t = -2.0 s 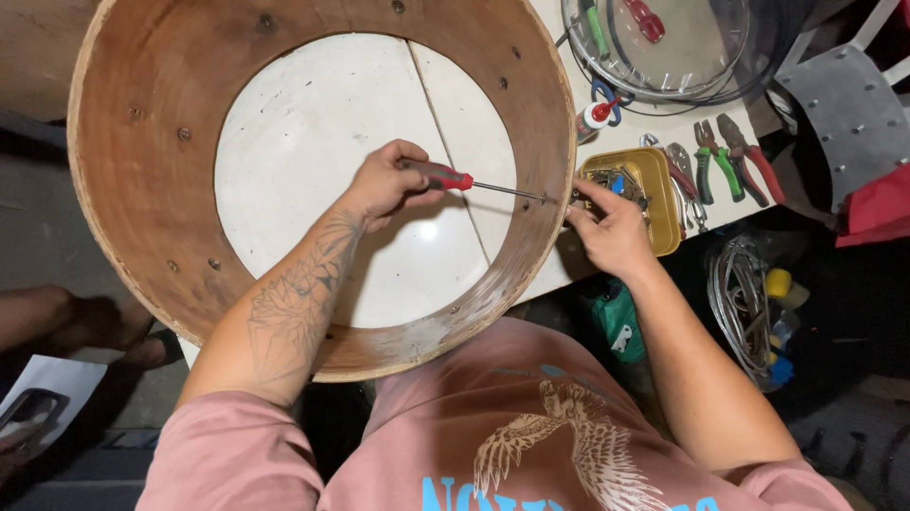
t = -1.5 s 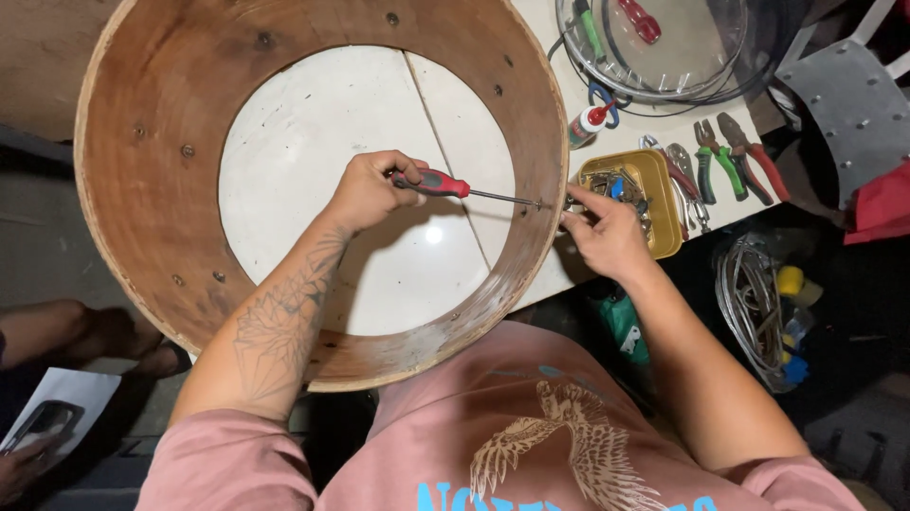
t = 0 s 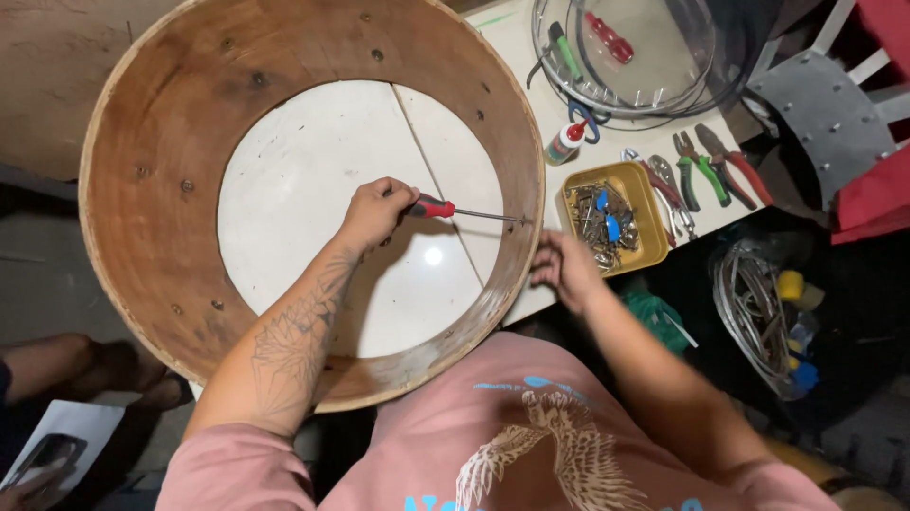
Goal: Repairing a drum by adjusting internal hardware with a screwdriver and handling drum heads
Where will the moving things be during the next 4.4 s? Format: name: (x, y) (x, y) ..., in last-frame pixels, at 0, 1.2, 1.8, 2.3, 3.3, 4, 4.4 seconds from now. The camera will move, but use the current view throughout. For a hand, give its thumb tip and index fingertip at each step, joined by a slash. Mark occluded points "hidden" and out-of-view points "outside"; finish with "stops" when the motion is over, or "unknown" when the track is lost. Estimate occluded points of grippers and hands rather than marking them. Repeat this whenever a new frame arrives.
red and black screwdriver: (446, 210) (446, 212) (446, 215) (447, 216) (445, 210) (479, 213) (481, 250)
chrome drum lug: (543, 241) (548, 211) (550, 218) (550, 217) (545, 242) (540, 256) (545, 259)
left hand: (416, 199)/(413, 201) (418, 202)/(412, 209) (417, 200)/(412, 209) (417, 199)/(412, 211) (411, 183)/(410, 212) (491, 226)/(490, 216) (511, 227)/(509, 230)
right hand: (551, 235)/(534, 237) (569, 208)/(542, 215) (583, 198)/(550, 203) (586, 196)/(552, 203) (538, 239)/(540, 220) stops

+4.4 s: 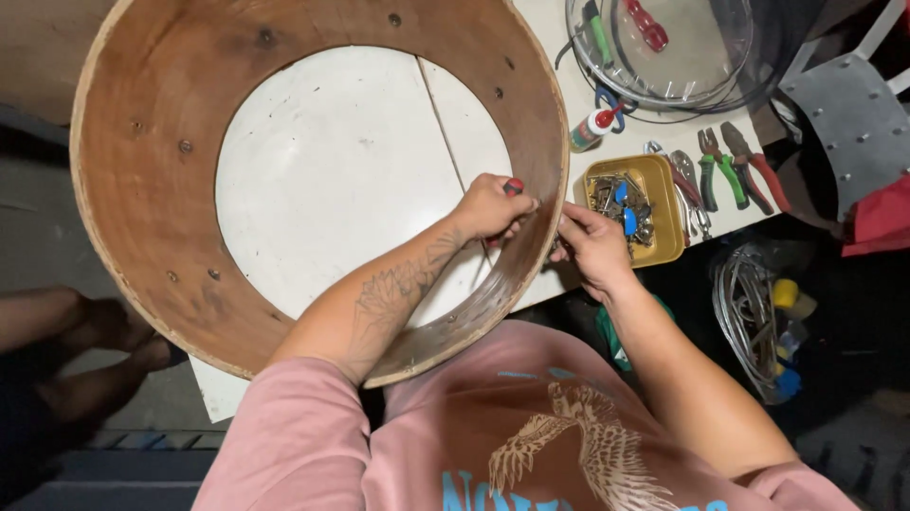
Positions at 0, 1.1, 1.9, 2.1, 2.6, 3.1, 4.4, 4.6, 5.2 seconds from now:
red and black screwdriver: (498, 230) (497, 229) (495, 237) (494, 236) (491, 242) (491, 244) (488, 235) (477, 229) (677, 157)
chrome drum lug: (560, 244) (556, 241) (554, 238) (553, 236) (550, 235) (551, 232) (555, 225) (593, 234) (640, 221)
small metal screw: (540, 206) (544, 199) (537, 203) (539, 208) (537, 200) (534, 206) (529, 207) (517, 198) hidden
left hand: (531, 208)/(528, 211) (533, 203)/(536, 188) (533, 204)/(535, 198) (528, 212)/(533, 206) (530, 203)/(528, 210) (528, 206)/(527, 213) (521, 199)/(524, 188) (509, 190)/(512, 178) (677, 175)/(662, 152)
right hand: (557, 219)/(556, 207) (555, 219)/(556, 207) (550, 221)/(553, 203) (554, 220)/(553, 206) (547, 227)/(553, 206) (548, 226)/(553, 205) (555, 235)/(561, 212) (596, 235)/(602, 218) (637, 227)/(644, 217)

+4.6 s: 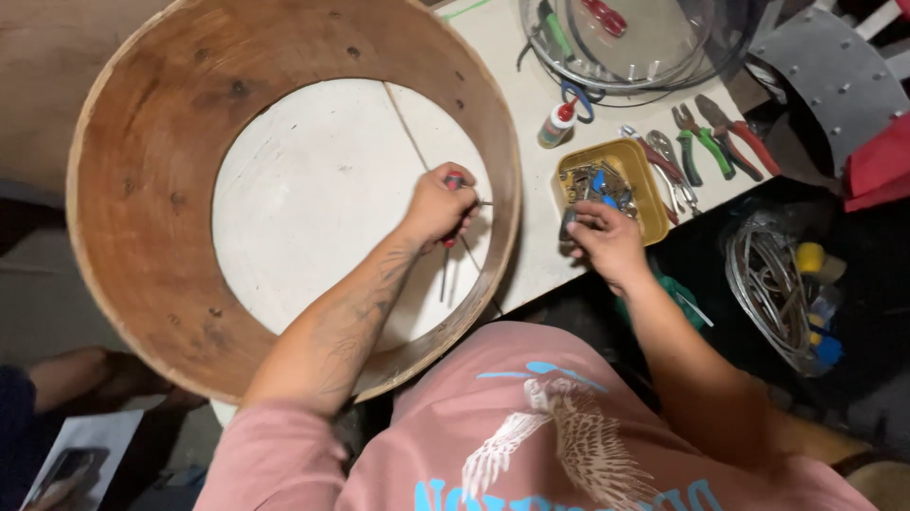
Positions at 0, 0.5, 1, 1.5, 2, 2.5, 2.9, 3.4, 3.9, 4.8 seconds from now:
wooden drum shell: (294, 192) (294, 192) (294, 191) (304, 198) (317, 201) (327, 214) (349, 202) (371, 199) (395, 206) (324, 199)
red and black screwdriver: (449, 238) (616, 141) (237, 293) (256, 415) (171, 385) (177, 371) (177, 366) (173, 365) (167, 361) (340, 335)
chrome drum lug: (569, 227) (619, 207) (628, 206) hidden hidden hidden hidden hidden hidden hidden
left hand: (474, 197)/(476, 184) (618, 159)/(602, 139) (287, 275)/(249, 292) (290, 393)/(272, 420) (203, 381)/(189, 387) (202, 365)/(197, 376) (200, 358)/(196, 371) (195, 359)/(189, 372) (190, 355)/(177, 379) (361, 332)/(346, 315)
right hand: (571, 227)/(576, 210) (616, 213)/(624, 202) (618, 201)/(619, 188) (478, 101)/(496, 106) (529, 202)/(542, 198) (552, 181)/(542, 163) (549, 181)/(548, 149) (555, 181)/(552, 158) (553, 186)/(543, 161) (557, 223)/(546, 216)

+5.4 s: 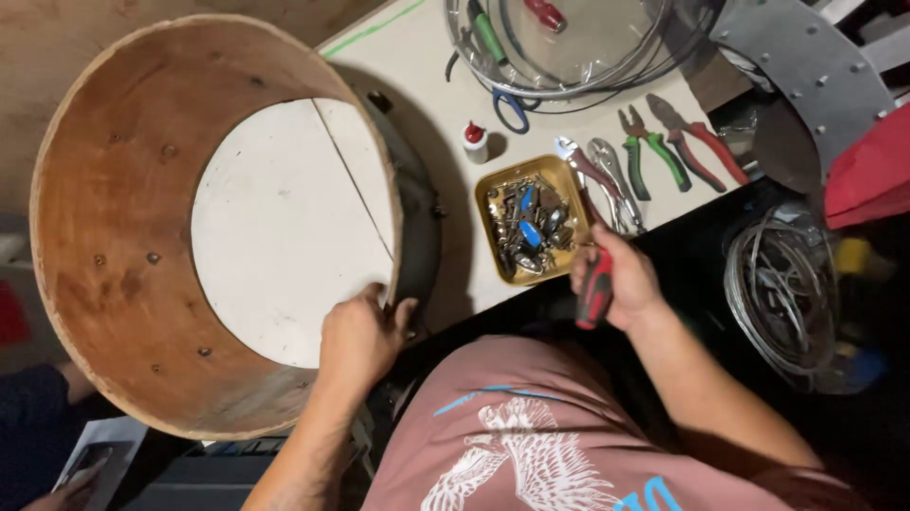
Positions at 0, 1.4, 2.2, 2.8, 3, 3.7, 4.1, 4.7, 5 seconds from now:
wooden drum shell: (235, 227) (77, 303) (251, 204) (276, 195) (257, 208) (206, 225) (186, 226) (198, 215) (225, 206)
red and black screwdriver: (599, 265) (395, 292) (397, 185) (378, 173) (397, 181) (442, 266) (357, 281) (532, 214) (533, 212)
left hand: (411, 304)/(376, 295) outside (189, 378)/(223, 355) (214, 393)/(211, 367) (161, 406)/(158, 391) (326, 345)/(327, 320) (308, 356)/(299, 307) (329, 313)/(324, 295) (371, 248)/(365, 234)
right hand: (592, 230)/(579, 243) (342, 290)/(362, 277) (375, 221)/(407, 213) (355, 212)/(389, 181) (358, 207)/(398, 184) (409, 209)/(408, 206) (340, 277)/(346, 244) (527, 194)/(541, 211) (437, 230)/(428, 211)

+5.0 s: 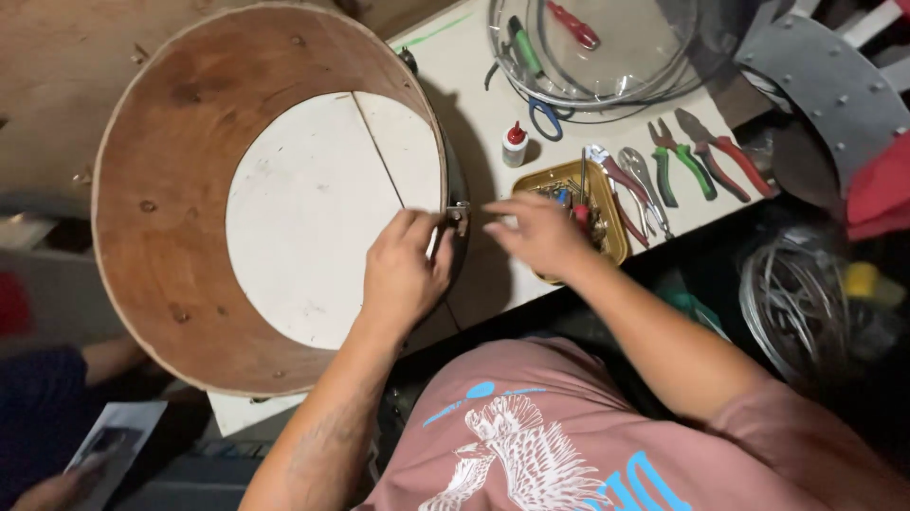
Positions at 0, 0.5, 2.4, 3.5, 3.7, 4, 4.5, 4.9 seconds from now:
white printed letter: (114, 451) (114, 451) (129, 164) outside outside outside outside outside
left hand: (449, 234)/(444, 221) (176, 305)/(149, 307) (236, 145)/(230, 163) outside outside outside outside outside
right hand: (499, 227)/(492, 208) (464, 217)/(460, 205) (657, 212)/(682, 172) outside outside outside outside outside

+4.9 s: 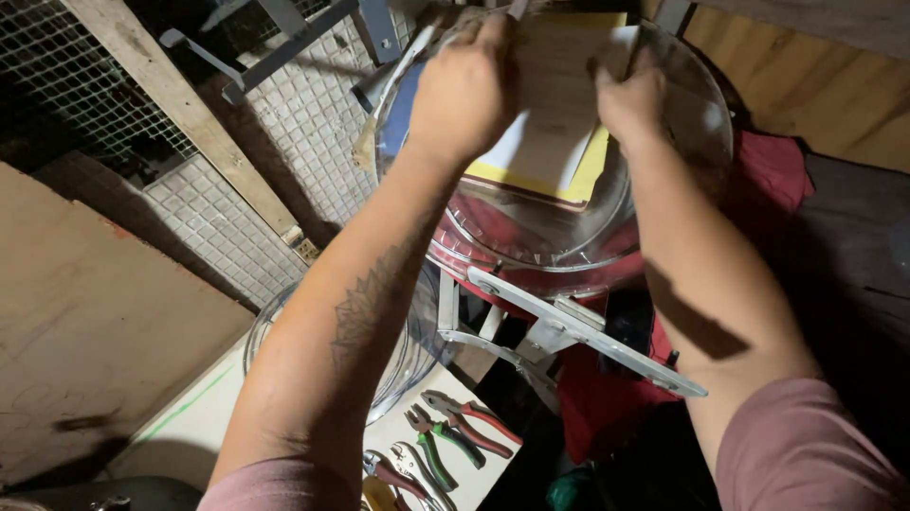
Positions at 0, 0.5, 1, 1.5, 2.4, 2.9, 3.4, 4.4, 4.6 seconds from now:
wooden drum shell: (121, 500) (121, 500) (121, 500) (121, 500) outside outside outside outside outside
maroon folder with stickers: (529, 111) (521, 132) hidden hidden hidden hidden hidden hidden hidden
left hand: (505, 64)/(507, 45) (393, 269)/(390, 236) outside outside outside outside outside outside outside
right hand: (601, 65)/(637, 52) (731, 415)/(732, 427) outside outside outside outside outside outside outside

